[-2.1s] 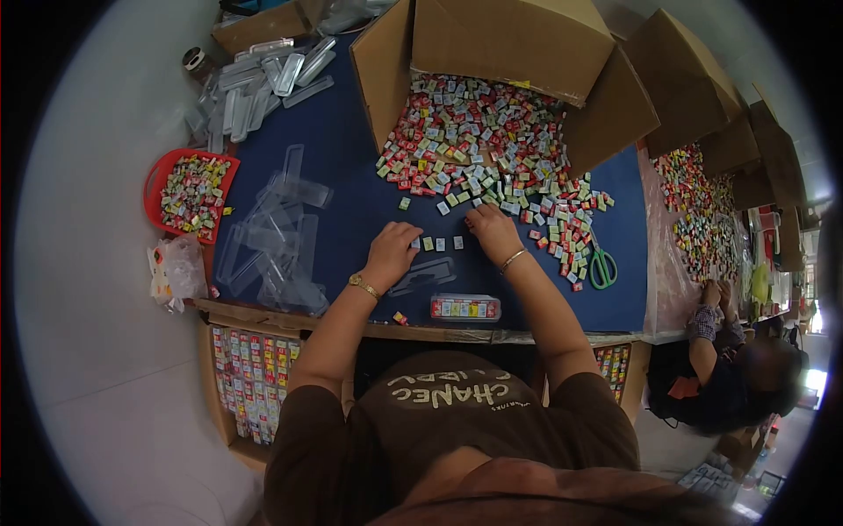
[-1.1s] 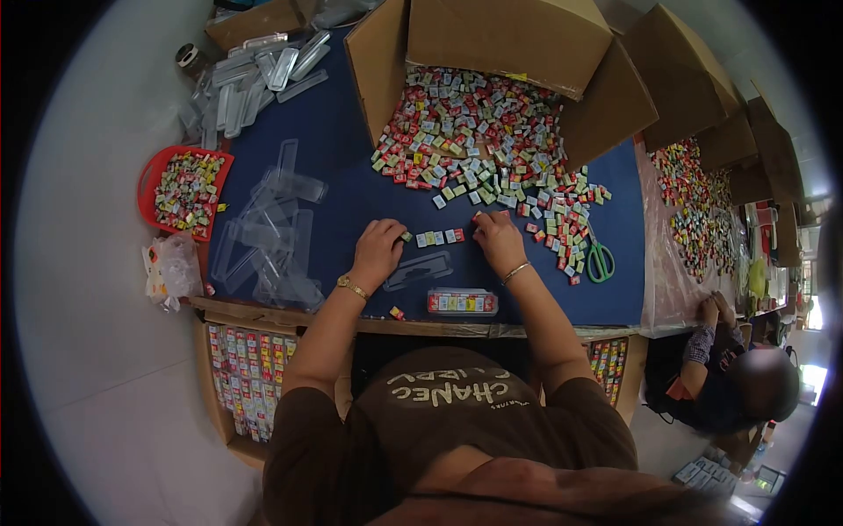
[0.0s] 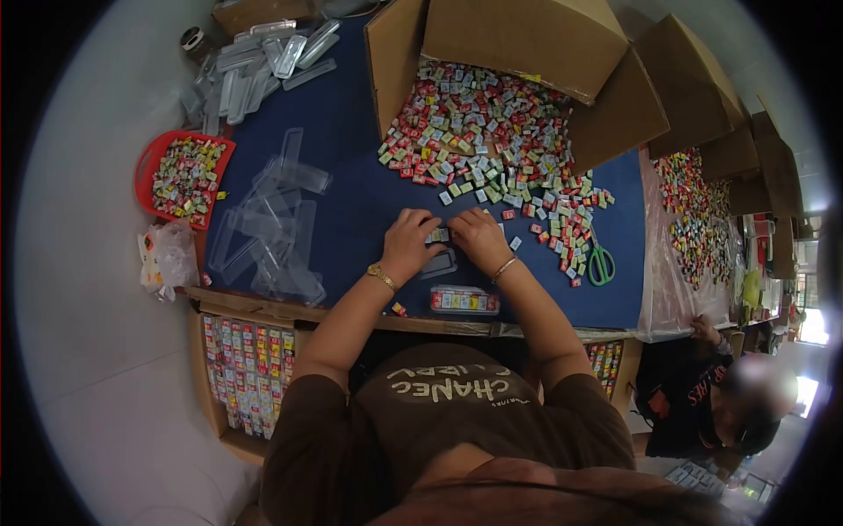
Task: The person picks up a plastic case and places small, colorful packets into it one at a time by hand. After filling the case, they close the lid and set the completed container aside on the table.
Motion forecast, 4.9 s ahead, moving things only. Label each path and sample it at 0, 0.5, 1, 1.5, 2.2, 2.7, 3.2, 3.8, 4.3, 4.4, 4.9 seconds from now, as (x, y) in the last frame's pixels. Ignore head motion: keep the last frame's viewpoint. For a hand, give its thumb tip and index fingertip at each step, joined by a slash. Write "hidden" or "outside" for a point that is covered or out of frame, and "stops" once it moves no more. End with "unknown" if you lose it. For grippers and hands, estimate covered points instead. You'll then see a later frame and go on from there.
clear plastic case: (429, 267) (429, 267) (429, 267) (429, 267) (429, 267) (424, 263) (466, 300) stops
clear plastic case: hidden hidden hidden hidden hidden hidden hidden hidden (420, 254) (443, 254) (449, 261)
row of colorful packets: (439, 235) (442, 235) (437, 236) (426, 248) (420, 263) (421, 260) (465, 301) stops
left hand: (438, 247)/(437, 223) (417, 251)/(424, 225) (418, 246)/(418, 222) (412, 261)/(418, 241) (397, 277)/(399, 264) (404, 276)/(406, 252) (440, 316)/(445, 289) (346, 228)/(335, 217) (433, 257)/(431, 253) (455, 263)/(454, 257) (443, 223)/(445, 206)
right hand: (455, 237)/(451, 228) (475, 243)/(468, 223) (465, 245)/(457, 226) (451, 251)/(443, 238) (449, 260)/(449, 256) (456, 264)/(452, 252) (490, 319)/(488, 293) (506, 281)/(512, 263) (500, 236)/(507, 221) (488, 223)/(492, 207) (474, 214)/(469, 200)

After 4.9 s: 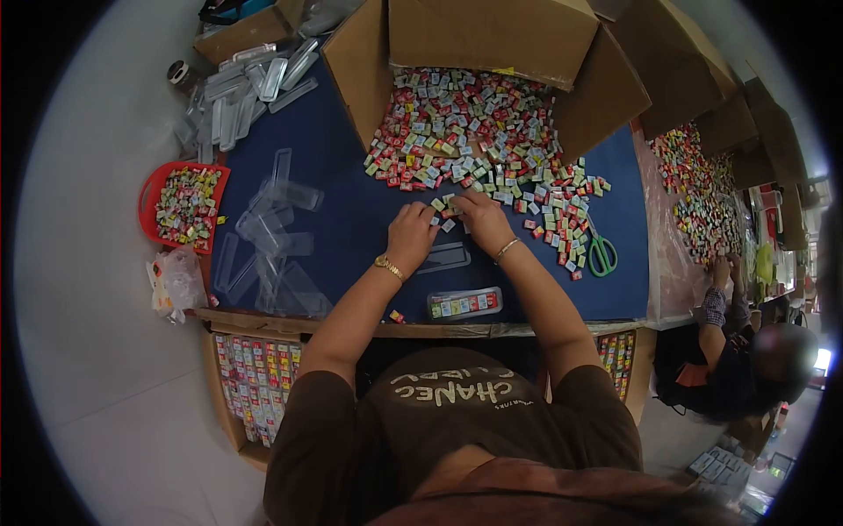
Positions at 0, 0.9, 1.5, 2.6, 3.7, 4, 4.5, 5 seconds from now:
row of colorful packets: hidden hidden hidden hidden (422, 234) (428, 235) (440, 237) (442, 239)
left hand: (433, 228)/(434, 211) (435, 235)/(444, 223) (441, 216)/(445, 206) (441, 248)/(438, 233) (397, 234)/(397, 216) (414, 249)/(416, 223) (425, 247)/(431, 231) (435, 251)/(436, 232)
right hand: (463, 216)/(457, 202) (457, 212)/(459, 205) (471, 211)/(473, 203) (445, 238)/(447, 232) (447, 212)/(442, 201) (453, 240)/(444, 230) (465, 241)/(458, 227) (480, 234)/(476, 222)

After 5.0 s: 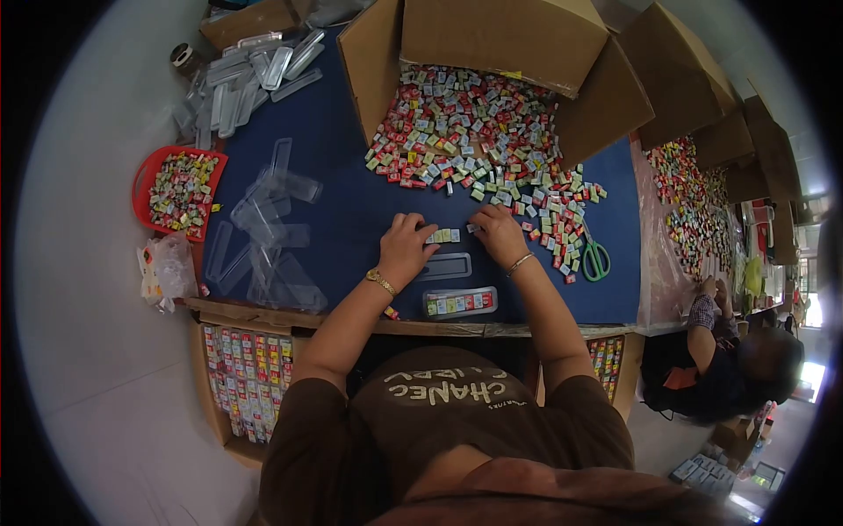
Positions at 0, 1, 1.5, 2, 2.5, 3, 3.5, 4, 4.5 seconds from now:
clear plastic case: (440, 266) (440, 266) (440, 266) (440, 266) (440, 266) (440, 266) (441, 268) (459, 302) (460, 303)
row of colorful packets: (440, 237) (443, 235) (430, 237) (425, 236) (423, 241) (435, 266) (441, 268) (459, 303) (460, 304)
left hand: (433, 248)/(435, 230) (417, 243)/(418, 228) (417, 248)/(421, 232) (403, 254)/(404, 223) (408, 251)/(413, 236) (416, 276)/(414, 268) (418, 284)/(421, 257) (418, 304)/(417, 280) (291, 191)/(295, 182)
right hand: (477, 234)/(474, 222) (481, 191)/(474, 189) (449, 242)/(445, 227) (452, 245)/(443, 221) (446, 246)/(436, 229) (462, 269)/(460, 259) (475, 281)/(470, 263) (496, 301)/(499, 287) (501, 268)/(503, 261)

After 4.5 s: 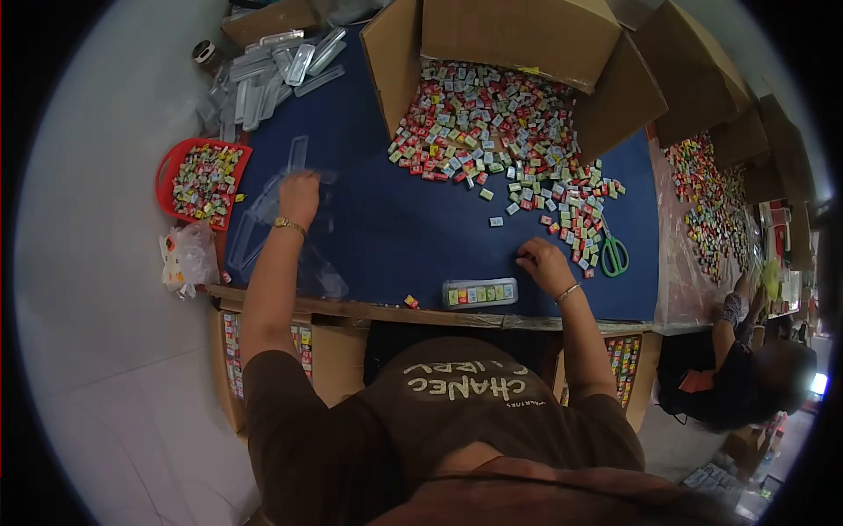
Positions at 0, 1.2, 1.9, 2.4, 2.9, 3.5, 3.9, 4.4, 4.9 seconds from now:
clear plastic case: (306, 179) (443, 247) stops
left hand: (315, 181)/(319, 173) (430, 209)/(430, 197) (419, 222)/(419, 209) (432, 233)/(432, 215) (418, 225)/(419, 211) (428, 230)/(431, 215) (413, 227)/(414, 213) (431, 232)/(432, 217) (419, 194)/(422, 183)
right hand: (520, 260)/(523, 254) (458, 216)/(463, 207) (468, 209)/(466, 204) (472, 184)/(475, 175) (476, 186)/(476, 178) (460, 222)/(459, 212) (436, 213)/(430, 211) (463, 220)/(459, 212) (474, 179)/(471, 171)

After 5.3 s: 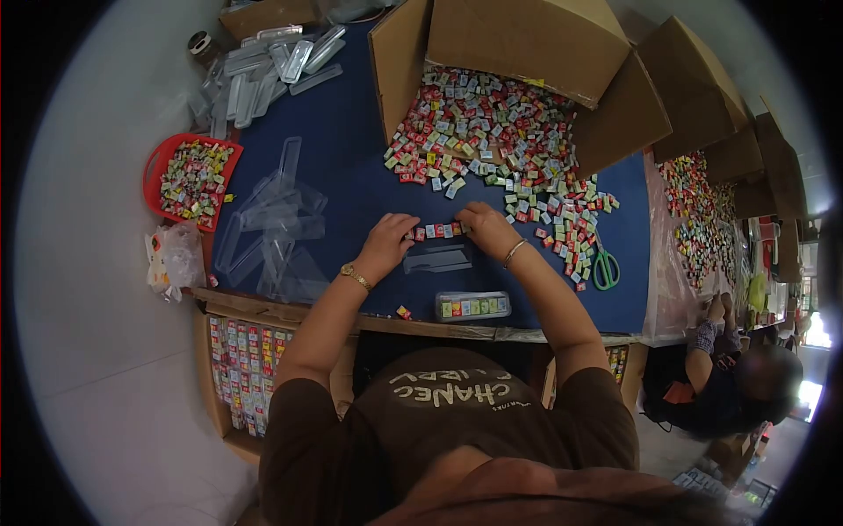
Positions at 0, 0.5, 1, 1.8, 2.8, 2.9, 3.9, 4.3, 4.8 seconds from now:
clear plastic case: (439, 259) (439, 259) (439, 259) (439, 259) (431, 262) (438, 261) (438, 259) (475, 305) (470, 306)
row of colorful packets: (439, 231) (438, 232) (444, 258) (442, 260) (432, 262) (439, 260) (437, 258) (475, 305) (470, 306)
left hand: (410, 243)/(417, 220) (421, 242)/(427, 227) (416, 265)/(420, 249) (414, 268)/(417, 261) (401, 276)/(402, 257) (413, 276)/(414, 252) (420, 274)/(419, 251) (452, 318)/(455, 293) (452, 322)/(463, 291)
right hand: (468, 230)/(459, 217) (458, 234)/(452, 226) (477, 255)/(474, 241) (462, 244)/(460, 231) (457, 257)/(452, 244) (466, 261)/(459, 244) (468, 265)/(457, 245) (506, 319)/(496, 294) (492, 327)/(487, 293)

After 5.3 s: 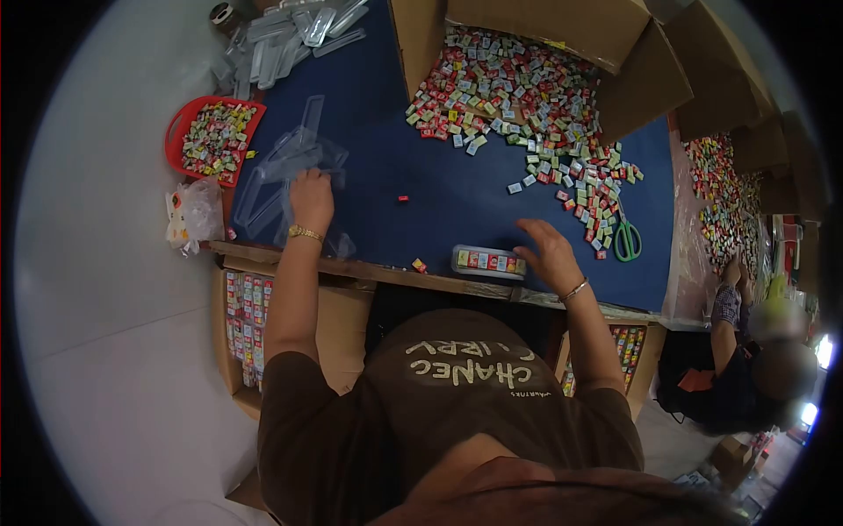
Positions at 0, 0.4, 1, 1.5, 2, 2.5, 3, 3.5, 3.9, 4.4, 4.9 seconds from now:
clear plastic case: (314, 178) (408, 203) (449, 216) stops
red and yellow packet: (419, 266) (419, 266) (419, 266) (419, 266) (400, 264) hidden hidden hidden hidden hidden hidden
small red packet: (403, 199) (416, 189) (435, 176) (433, 195) (433, 195) (447, 172) (458, 176) (469, 179) (469, 180) (477, 177) (467, 179)
pale blue packet: hidden hidden hidden (472, 175) (472, 175) (472, 175) (475, 175) (450, 177) (459, 182) stops
left hand: (324, 185)/(327, 179) (421, 212)/(422, 207) (430, 184)/(432, 179) (391, 223)/(395, 217) (408, 199)/(413, 190) (450, 178)/(439, 170) (471, 190)/(473, 166) (447, 189)/(450, 165) (459, 190)/(464, 168) (474, 160)/(479, 145) (446, 188)/(450, 172)
right hand: (520, 248)/(521, 221) (500, 206)/(499, 189) (489, 185)/(489, 171) (428, 246)/(416, 242) (415, 268)/(406, 267) (508, 183)/(509, 172) (488, 171)/(490, 162) (499, 180)/(497, 169) (489, 177)/(484, 168) (512, 144)/(509, 141) (491, 172)/(496, 163)

